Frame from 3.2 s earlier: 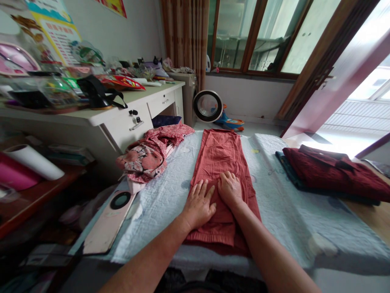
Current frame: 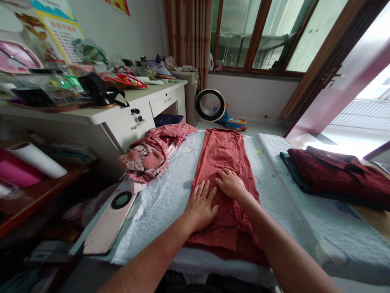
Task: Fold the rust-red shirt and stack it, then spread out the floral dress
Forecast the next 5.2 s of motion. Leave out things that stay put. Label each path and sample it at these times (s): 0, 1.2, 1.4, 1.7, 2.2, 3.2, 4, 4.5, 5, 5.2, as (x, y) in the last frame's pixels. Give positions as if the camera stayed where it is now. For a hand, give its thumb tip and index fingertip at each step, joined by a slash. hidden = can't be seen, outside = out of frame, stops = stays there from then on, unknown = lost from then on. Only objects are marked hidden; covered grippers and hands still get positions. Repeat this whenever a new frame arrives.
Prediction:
left hand: (216, 206)/(216, 188) (219, 207)/(217, 188) (219, 180)/(220, 176) (225, 160)/(230, 158) (227, 159)/(229, 156) (229, 159)/(227, 152) (223, 154)/(224, 151) (221, 153)/(219, 148) (223, 152)/(224, 149) (222, 147)/(223, 146)
right hand: (216, 178)/(218, 174) (219, 170)/(227, 161) (219, 170)/(227, 161) (225, 167)/(227, 162) (225, 169)/(229, 162) (232, 167)/(235, 162) (224, 159)/(226, 150) (221, 162)/(225, 154) stops

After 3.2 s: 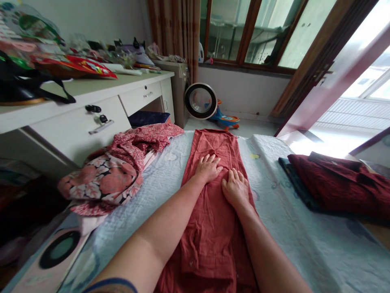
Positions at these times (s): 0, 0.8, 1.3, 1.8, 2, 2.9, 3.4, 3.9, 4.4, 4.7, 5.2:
left hand: (222, 168)/(219, 159) (215, 162)/(215, 158) (212, 161)/(210, 154) (215, 158)/(216, 154) (213, 153)/(214, 150) (210, 146)/(209, 145) (212, 152)/(213, 151) (210, 148)/(211, 141) (212, 145)/(209, 141) (208, 146)/(208, 145) (210, 148)/(210, 144)
right hand: (225, 179)/(229, 172) (216, 169)/(218, 157) (212, 172)/(217, 161) stops

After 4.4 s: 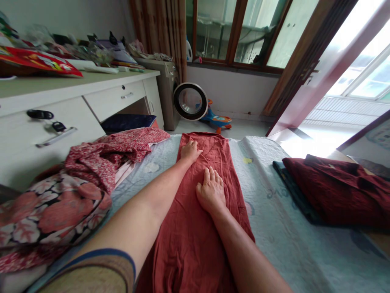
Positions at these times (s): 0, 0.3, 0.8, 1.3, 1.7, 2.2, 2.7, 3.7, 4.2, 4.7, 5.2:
left hand: (201, 150)/(198, 145) (197, 151)/(197, 150) (199, 153)/(199, 149) (201, 148)/(195, 141) (197, 148)/(197, 145) (195, 151)/(200, 149) (197, 148)/(197, 147) (198, 149)/(197, 143) (197, 151)/(199, 151) (199, 149)/(198, 142) (196, 162)/(196, 156)

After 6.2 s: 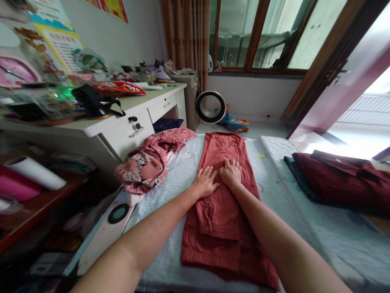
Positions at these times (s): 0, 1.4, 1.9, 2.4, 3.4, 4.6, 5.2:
left hand: (219, 185)/(216, 172) (215, 195)/(210, 180) (220, 211)/(221, 195) (220, 212)/(220, 194) (234, 232)/(235, 212) (229, 250)/(231, 227) (229, 276)/(231, 242)
right hand: (224, 168)/(225, 164) (221, 199)/(219, 190) (224, 210)/(221, 196) (224, 216)/(228, 198) (253, 220)/(247, 204) (242, 229)/(239, 213) (234, 234)/(228, 222)

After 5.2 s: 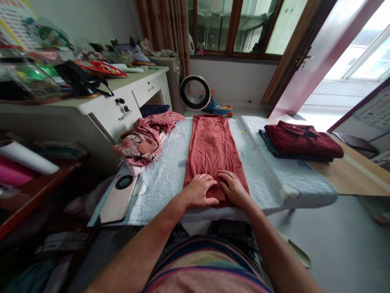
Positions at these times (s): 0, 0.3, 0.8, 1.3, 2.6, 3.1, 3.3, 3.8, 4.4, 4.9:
left hand: (219, 204)/(219, 186) (214, 212)/(217, 191) (213, 204)/(217, 192) (214, 199)/(216, 191) (217, 201)/(218, 198) (214, 198)/(215, 199) (213, 197)/(215, 196) (216, 196)/(219, 186) (215, 192)/(216, 187) (227, 159)/(231, 158)
right hand: (221, 182)/(216, 176) (222, 182)/(216, 176) (221, 182)/(216, 175) (224, 184)/(218, 178) (220, 191)/(218, 191) (220, 203)/(217, 192) (219, 200)/(215, 185) (219, 191)/(217, 188) (220, 189)/(216, 187) (226, 187)/(219, 188)

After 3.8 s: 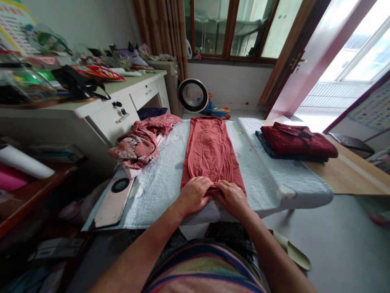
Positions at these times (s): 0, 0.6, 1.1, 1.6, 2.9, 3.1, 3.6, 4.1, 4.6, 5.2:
rust-red shirt: (211, 156) (210, 153) (210, 154) (209, 152) (212, 139) (212, 140) stops
left hand: (212, 197)/(215, 187) (211, 194)/(212, 188) (224, 161)/(227, 159) (222, 161)/(228, 159) (196, 141)/(196, 138) (195, 143)/(190, 136) (192, 143)/(192, 137) (192, 141)/(193, 138) (190, 141)/(189, 138) (187, 144)/(189, 142)
right hand: (216, 193)/(213, 189) (217, 190)/(213, 189) (222, 189)/(216, 189) (222, 185)/(219, 186) (215, 124)/(214, 123) (213, 127)/(213, 125) (205, 140)/(206, 134) (205, 142)/(205, 136) (229, 146)/(231, 145) (230, 148)/(230, 147)

